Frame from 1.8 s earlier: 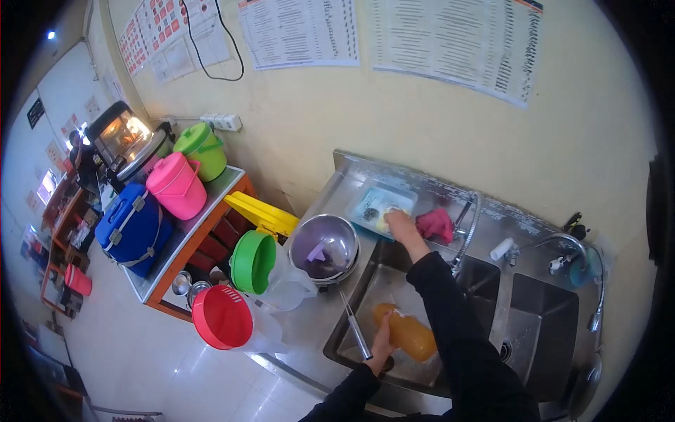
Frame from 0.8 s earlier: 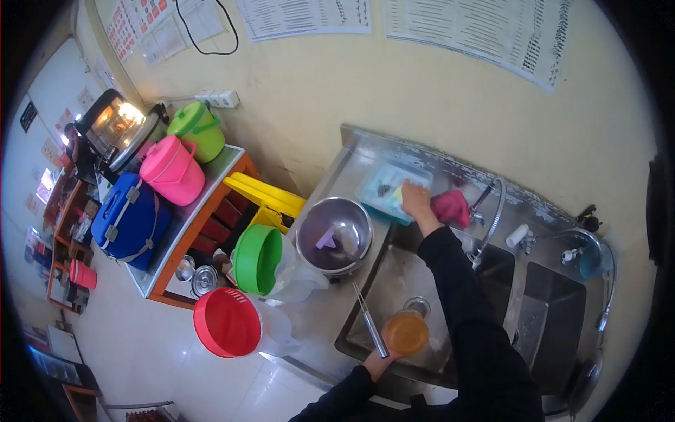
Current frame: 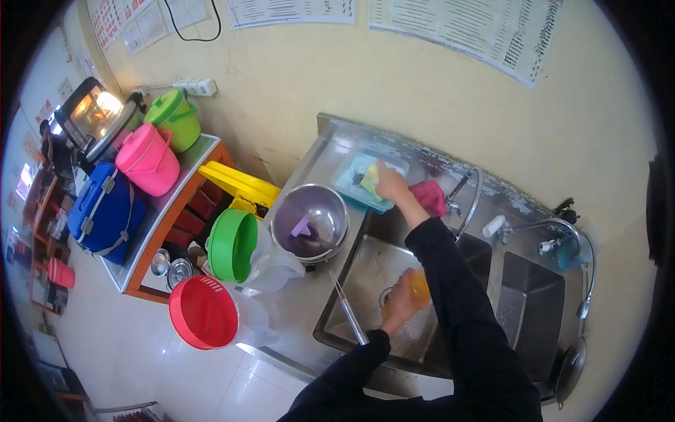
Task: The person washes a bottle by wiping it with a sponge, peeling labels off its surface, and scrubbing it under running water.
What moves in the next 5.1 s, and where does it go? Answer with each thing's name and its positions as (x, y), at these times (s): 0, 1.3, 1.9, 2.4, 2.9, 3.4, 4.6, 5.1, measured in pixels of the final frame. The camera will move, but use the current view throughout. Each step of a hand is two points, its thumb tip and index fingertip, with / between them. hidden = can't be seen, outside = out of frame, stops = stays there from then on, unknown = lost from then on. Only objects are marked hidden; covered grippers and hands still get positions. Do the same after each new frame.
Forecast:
orange translucent plastic bottle: (419, 287) (421, 295) (427, 296) (446, 321) (477, 350) (477, 332) (461, 341) (460, 340)
yellow sponge: (372, 179) (375, 185) (452, 186) (514, 285) (532, 298) (505, 309) (499, 321) (486, 322)
left hand: (428, 297)/(412, 269) (427, 304)/(412, 276) (439, 285)/(422, 264) (428, 309)/(443, 311) (485, 328)/(481, 316) (485, 342)/(479, 309) (476, 344)/(477, 307) (474, 348)/(480, 310)
right hand: (378, 184)/(379, 168) (381, 186)/(380, 177) (460, 184)/(451, 178) (526, 287)/(514, 271) (540, 301)/(536, 281) (508, 315)/(511, 304) (498, 334)/(497, 319) (495, 328)/(491, 323)

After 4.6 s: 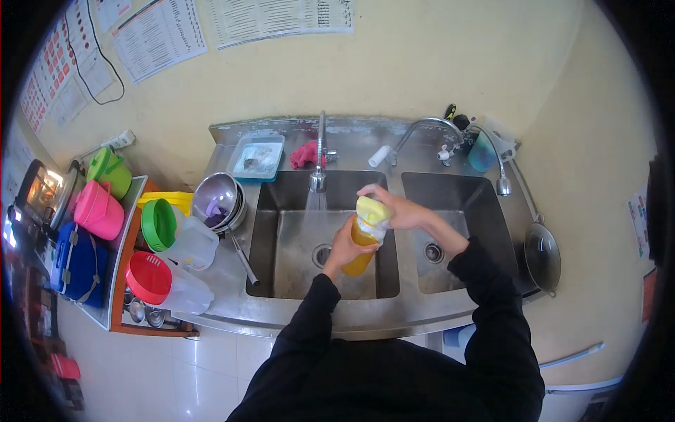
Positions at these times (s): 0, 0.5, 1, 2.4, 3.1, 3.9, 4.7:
orange translucent plastic bottle: (361, 249) (353, 246) (358, 248) (357, 234) (355, 228) (358, 221) (350, 224)
yellow sponge: (371, 211) (367, 220) (367, 228) hidden hidden hidden hidden
left hand: (377, 246)/(362, 214) (371, 249)/(362, 214) (374, 252)/(364, 217) (363, 226)/(345, 209) (316, 271)/(311, 262) (301, 291)/(297, 281) (302, 292)/(300, 285)
right hand: (378, 224)/(367, 210) (381, 222)/(373, 219) (378, 222)/(372, 215) (362, 246)/(364, 223) (348, 225)/(363, 211) (355, 213)/(363, 204) (345, 229)/(354, 214)

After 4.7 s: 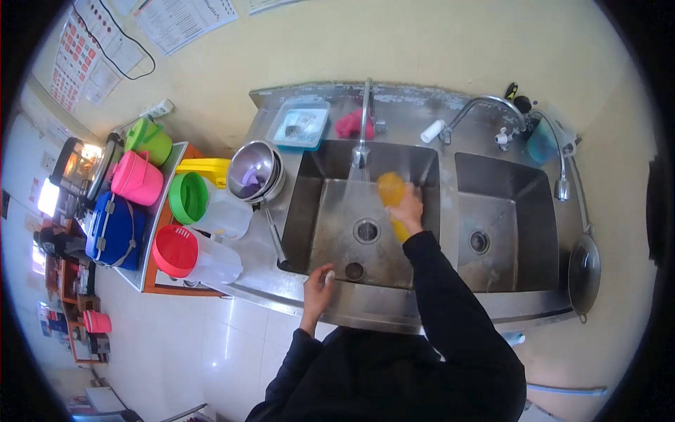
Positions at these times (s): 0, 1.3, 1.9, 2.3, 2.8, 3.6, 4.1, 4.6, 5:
orange translucent plastic bottle: (394, 204) (397, 212) (401, 199) (401, 193) (406, 207) (422, 145) (417, 178) (399, 218) (391, 218)
left hand: (332, 275)/(331, 267) (337, 269)/(338, 264) (342, 263)/(344, 258) (344, 259)/(347, 253) (346, 258)/(349, 253) (355, 254)/(358, 249) (354, 255)/(358, 251) (344, 257)/(347, 253) (374, 259)/(364, 239)
right hand: (388, 208)/(399, 193) (391, 206)/(407, 190) (397, 200)/(417, 182) (396, 194)/(419, 172) (395, 210)/(416, 186) (441, 121)/(434, 119) (422, 165)/(429, 153) (395, 215)/(415, 194) (394, 204)/(399, 194)

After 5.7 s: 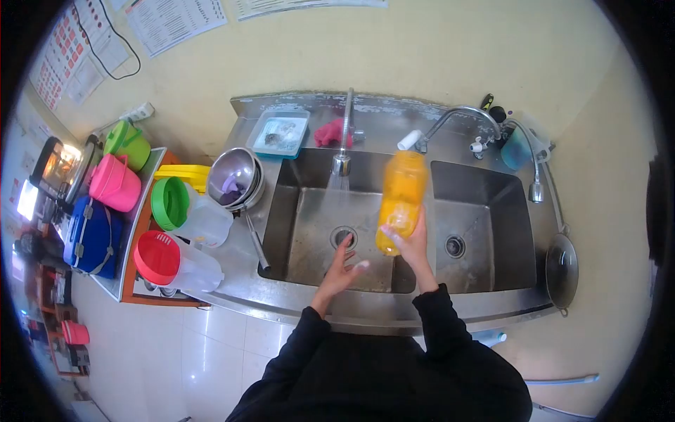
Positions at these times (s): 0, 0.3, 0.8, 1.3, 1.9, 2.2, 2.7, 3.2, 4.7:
orange translucent plastic bottle: (401, 202) (338, 244) (298, 259) (289, 259) (310, 236) (349, 226) (367, 237) (362, 246) (364, 250)
metal spoon: hidden hidden hidden hidden (274, 165) (354, 207) (394, 235) (390, 248) hidden
left hand: (368, 266)/(347, 236) (353, 260)/(337, 235) (318, 273)/(292, 252) (309, 272)/(291, 253) (327, 253)/(299, 234) (360, 249)/(331, 220) (363, 259)/(360, 219) (357, 265)/(358, 227) (359, 270)/(369, 233)
right hand: (383, 230)/(404, 205) (344, 277)/(349, 239) (253, 188)/(252, 184) (232, 186)/(232, 182) (308, 146)/(307, 141) (383, 218)/(375, 209) (405, 240)/(403, 240) (403, 256)/(398, 253) (401, 270)/(402, 270)

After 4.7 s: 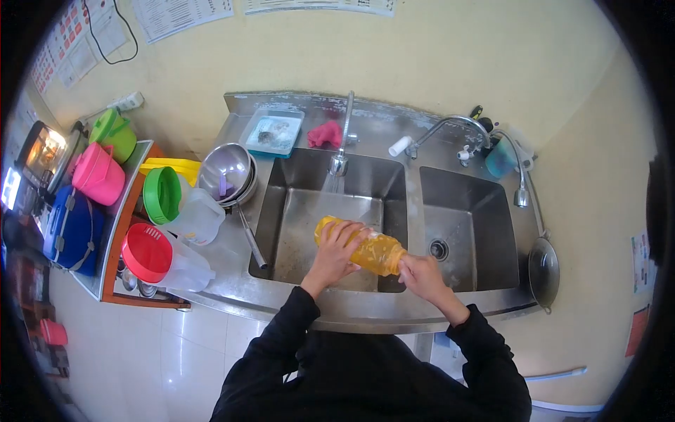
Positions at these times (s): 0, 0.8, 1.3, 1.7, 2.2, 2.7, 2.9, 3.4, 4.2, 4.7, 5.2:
orange translucent plastic bottle: (364, 248) (366, 247) (366, 247) (368, 260) (385, 229) (361, 240) (359, 243) (357, 250) (359, 250) (361, 245) (360, 252)
left hand: (358, 268)/(371, 231) (364, 259)/(378, 239) (366, 256)/(378, 240) (358, 277)/(382, 244) (371, 249)/(402, 206) (339, 238)/(326, 201) (337, 237)/(328, 205) (319, 220)/(322, 210) (324, 220)/(331, 223) (324, 230)/(330, 223) (319, 231)/(329, 230)
right hand: (400, 266)/(401, 267) (401, 272)/(397, 274) (404, 274)/(395, 270) (405, 283)/(399, 281) (419, 248)/(413, 253) (404, 266)/(394, 273) (404, 274)/(395, 280) (400, 271)/(392, 274) (411, 269)/(396, 276) (410, 260)/(406, 269) (400, 274)/(392, 273)

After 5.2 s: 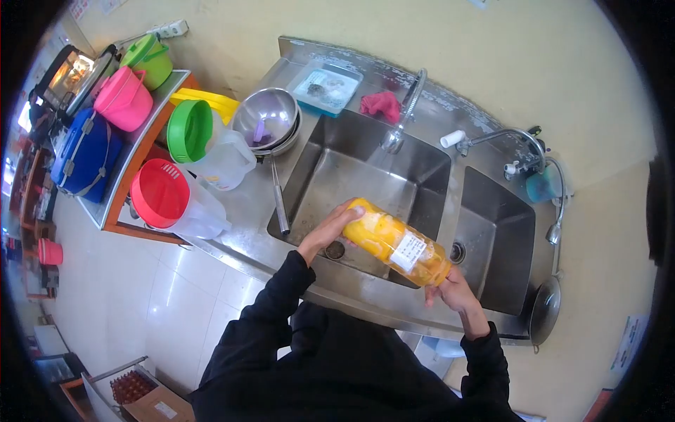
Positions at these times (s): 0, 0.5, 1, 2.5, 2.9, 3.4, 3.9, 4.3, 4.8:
orange translucent plastic bottle: (395, 243) (394, 243) (391, 245) (402, 234) (395, 236) (393, 235) (379, 230) (381, 235) (383, 243)
left hand: (360, 209)/(369, 209) (361, 207)/(370, 207) (356, 208)/(367, 204) (378, 189)/(387, 181) (376, 188)/(383, 184) (369, 190)/(375, 191) (343, 190)/(356, 201) (345, 197)/(358, 206) (353, 198)/(361, 209)
right hand: (429, 277)/(421, 274) (430, 282)/(419, 280) (430, 280)/(424, 276) (425, 292)/(414, 286) (421, 295)/(412, 287) (425, 283)/(423, 275) (432, 279)/(426, 267) (427, 276)/(427, 269) (421, 287)/(415, 281)

